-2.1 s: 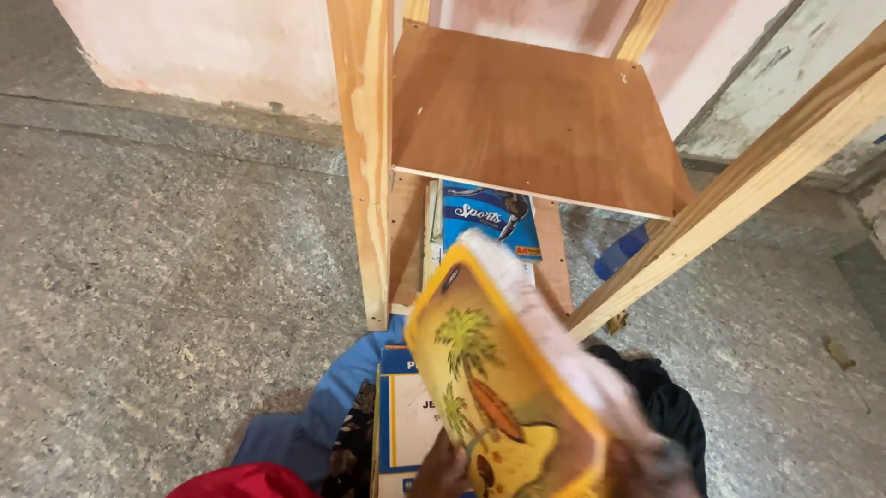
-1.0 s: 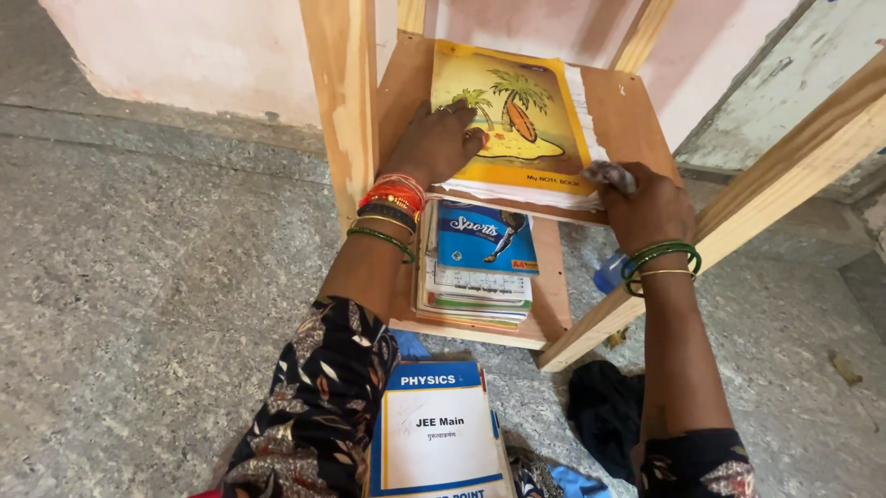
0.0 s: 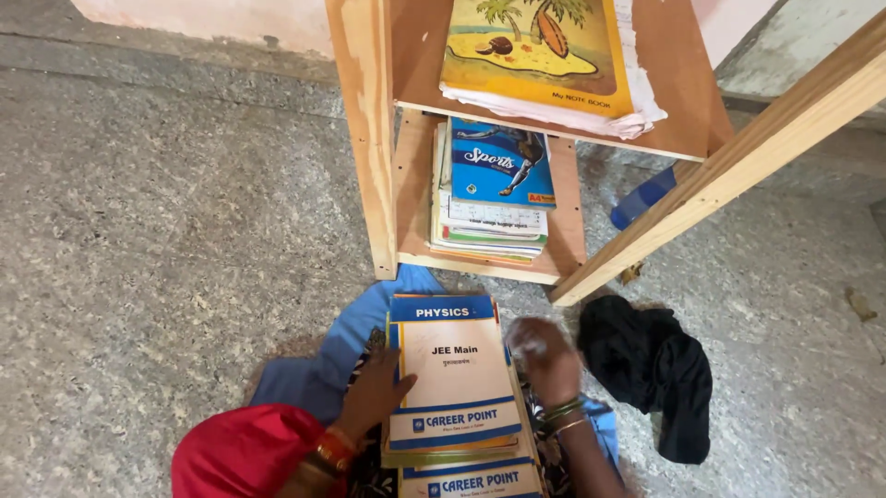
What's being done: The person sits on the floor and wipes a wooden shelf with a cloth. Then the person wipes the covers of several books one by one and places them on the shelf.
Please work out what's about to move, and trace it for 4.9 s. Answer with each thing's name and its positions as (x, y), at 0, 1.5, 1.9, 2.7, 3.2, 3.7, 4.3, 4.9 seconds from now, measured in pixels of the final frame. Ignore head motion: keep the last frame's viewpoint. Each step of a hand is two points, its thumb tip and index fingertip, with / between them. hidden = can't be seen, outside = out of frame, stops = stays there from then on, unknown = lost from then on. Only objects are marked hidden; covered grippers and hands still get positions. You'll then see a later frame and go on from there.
blue and white Physics book: (451, 371) (473, 374) (465, 371) (472, 384) (473, 373) (478, 369) (472, 346) (476, 370)
small grey wiping cloth: (529, 340) (457, 399) (486, 325) (492, 354) (461, 364) (458, 396) (561, 393) (453, 374)
left hand: (415, 378)/(399, 348) (419, 378)/(413, 354) (418, 376)/(411, 357) (423, 374)/(415, 373) (421, 365)/(413, 367) (439, 382)/(433, 376) (423, 358)/(418, 331) (426, 381)/(415, 335)
right hand: (522, 338)/(519, 331) (433, 420)/(436, 377) (457, 343)/(461, 315) (479, 373)/(480, 336) (425, 403)/(427, 359) (409, 447)/(447, 387) (532, 399)/(539, 388) (442, 403)/(442, 361)

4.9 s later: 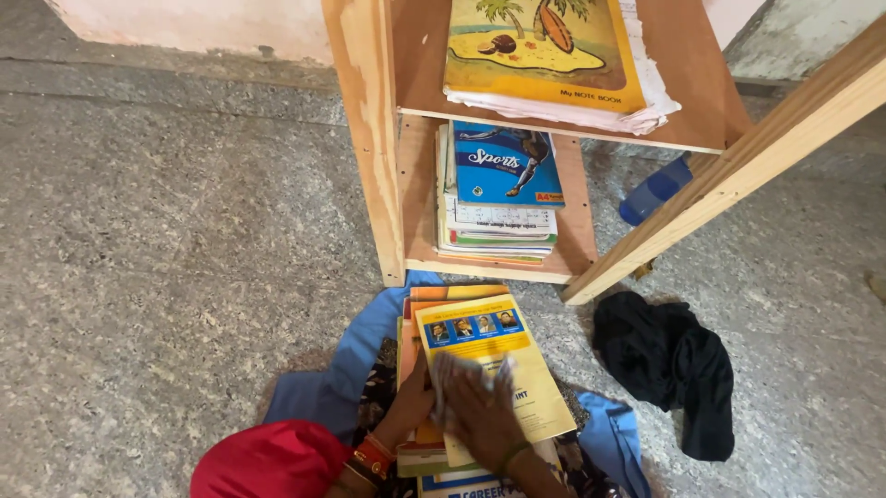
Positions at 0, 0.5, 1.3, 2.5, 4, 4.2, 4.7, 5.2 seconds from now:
blue and white Physics book: (493, 378) (496, 371) (495, 376) (494, 372) (535, 353) (581, 311) outside (551, 20)
small grey wiping cloth: (468, 380) (477, 383) (461, 355) (470, 375) (617, 425) (700, 406) (718, 2) (678, 61)
left hand: (441, 387)/(427, 340) (440, 382)/(423, 343) (431, 378)/(426, 338) (432, 375)/(423, 342) (487, 388)/(491, 360) (492, 355)/(476, 312) outside (499, 118)/(495, 85)
right hand: (458, 410)/(456, 367) (458, 416)/(459, 380) (443, 380)/(444, 346) (453, 403)/(459, 368) (606, 435)/(591, 407) (662, 400)/(653, 376) (679, 33)/(691, 26) (663, 103)/(679, 77)

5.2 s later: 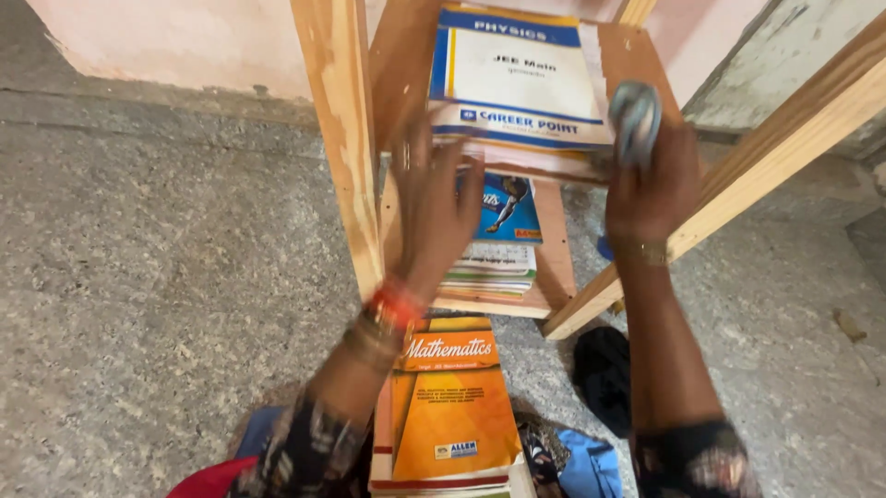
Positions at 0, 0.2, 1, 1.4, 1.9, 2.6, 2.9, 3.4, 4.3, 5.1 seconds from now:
orange Mathematics book: (451, 396) (455, 395) (460, 382) (459, 391) (461, 393) (458, 390) (462, 388) (461, 388) (461, 378) (455, 410)
small grey wiping cloth: (634, 122) (519, 345) (447, 418) (489, 357) (466, 342) (472, 336) (458, 397) (498, 361) (547, 396) (480, 382)
left hand: (471, 167)/(467, 138) (426, 357)/(425, 340) (421, 411)/(413, 378) (414, 407)/(414, 386) (411, 406)/(405, 401) (411, 404)/(407, 404) (407, 403)/(401, 397) (406, 399)/(403, 395) (411, 388)/(412, 369) (404, 404)/(409, 365)
right hand: (622, 158)/(635, 136) (539, 341)/(535, 324) (439, 455)/(443, 421) (466, 373)/(469, 345) (443, 368)/(444, 341) (446, 352)/(449, 327) (434, 409)/(433, 374) (472, 376)/(483, 347) (531, 418)/(531, 413) (466, 414)/(463, 382)

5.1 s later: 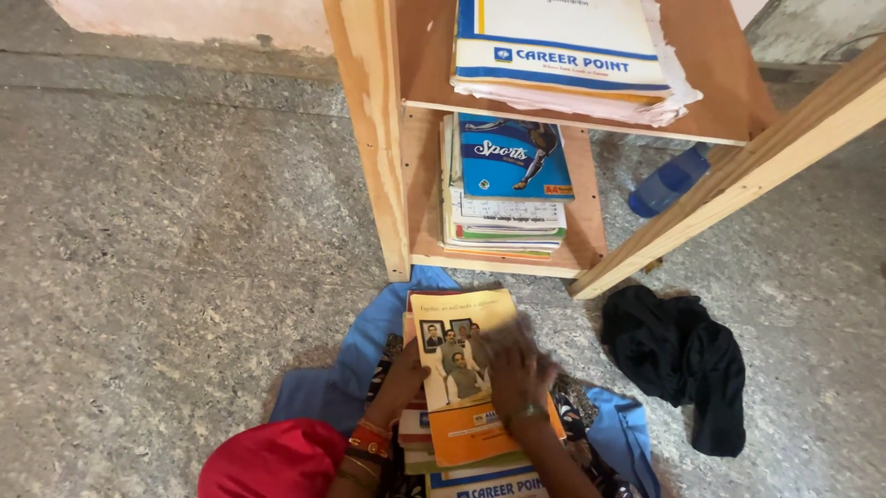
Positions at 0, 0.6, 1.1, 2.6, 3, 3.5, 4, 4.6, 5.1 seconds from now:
orange Mathematics book: (482, 376) (487, 371) (482, 369) (482, 363) (494, 366) (563, 314) outside (568, 18) (564, 41)
red and white Physics book: (415, 419) (415, 419) (415, 419) (415, 419) (415, 419) (415, 419) (415, 419) (415, 419) (469, 369)
small grey wiping cloth: (505, 347) (504, 343) (495, 300) (524, 348) (482, 390) (699, 392) outside (705, 30) (592, 303)
left hand: (428, 369)/(432, 331) (433, 369)/(436, 328) (431, 368)/(436, 329) (440, 363)/(439, 326) (451, 376)/(441, 334) (513, 376)/(496, 332) outside (492, 34)/(484, 25) (440, 344)/(426, 310)
right hand: (491, 379)/(487, 346) (483, 367)/(475, 337) (469, 321)/(469, 300) (497, 370)/(506, 337) (465, 417)/(472, 371) (650, 403)/(661, 373) (708, 15)/outside (691, 32)/(701, 37) (613, 308)/(607, 309)

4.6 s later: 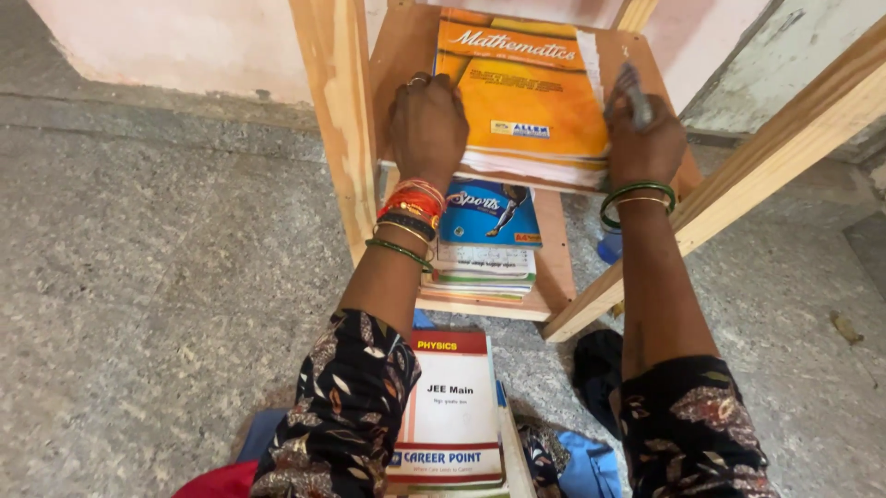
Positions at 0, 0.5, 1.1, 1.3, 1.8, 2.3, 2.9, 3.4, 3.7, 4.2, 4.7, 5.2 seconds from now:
orange Mathematics book: (515, 86) (508, 104) stops
red and white Physics book: (443, 404) (437, 396) (444, 390) (439, 383) (444, 385) (451, 383) (445, 375) (441, 376) (453, 376) (443, 343) (439, 390) (444, 382)
small grey wiping cloth: (633, 97) (550, 330) (457, 419) (429, 369) (451, 410) (446, 395) (476, 371) (461, 327) (459, 407) (468, 384) (515, 402) (471, 385)
left hand: (456, 94)/(449, 87) (412, 372)/(398, 338) (391, 408)/(380, 372) (387, 407)/(385, 379) (396, 387)/(390, 363) (396, 390)/(406, 371) (394, 387)/(394, 366) (397, 385)/(394, 368) (405, 390)/(406, 369) (411, 378)/(419, 361) (415, 387)/(413, 368) (401, 393)/(397, 355)
right hand: (621, 98)/(631, 102) (569, 335)/(563, 336) (422, 463)/(424, 420) (412, 402)/(409, 371) (424, 438)/(423, 395) (426, 410)/(420, 372) (460, 395)/(456, 367) (432, 347)/(431, 321) (423, 437)/(441, 378) (469, 396)/(469, 362) (496, 425)/(480, 406) (441, 411)/(448, 374)

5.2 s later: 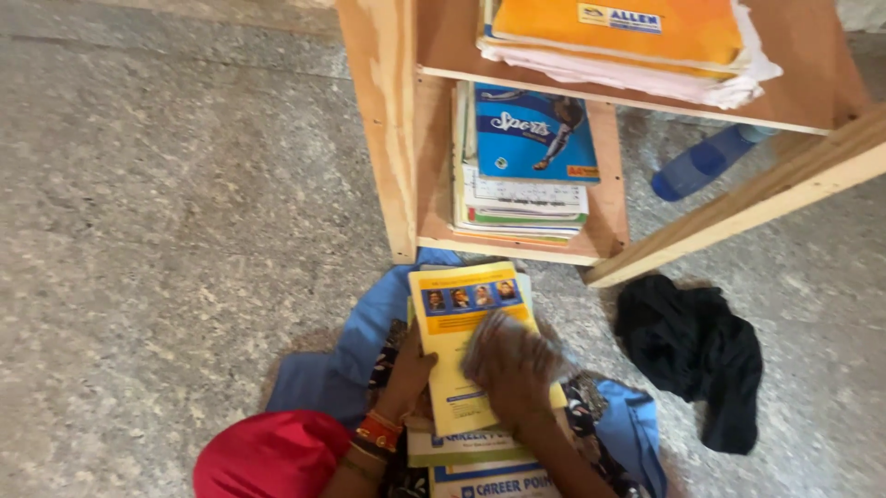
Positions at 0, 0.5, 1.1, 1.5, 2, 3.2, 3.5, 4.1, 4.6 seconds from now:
red and white Physics book: (483, 346) (485, 347) (478, 344) (489, 344) (496, 345) (477, 348) (535, 367) outside outside
small grey wiping cloth: (509, 346) (514, 296) (497, 284) (479, 369) (487, 355) (490, 380) (666, 425) outside (764, 5)
left hand: (436, 354)/(430, 314) (438, 351)/(435, 312) (432, 344)/(430, 314) (435, 344)/(432, 315) (428, 327)/(446, 326) (449, 368)/(435, 334) (504, 404)/(491, 358) outside outside
right hand: (477, 372)/(485, 334) (481, 312)/(482, 284) (468, 316)/(470, 291) (450, 401)/(456, 351) (452, 380)/(466, 336) (510, 416)/(506, 375) (662, 451)/(665, 410) outside (748, 28)/(766, 24)

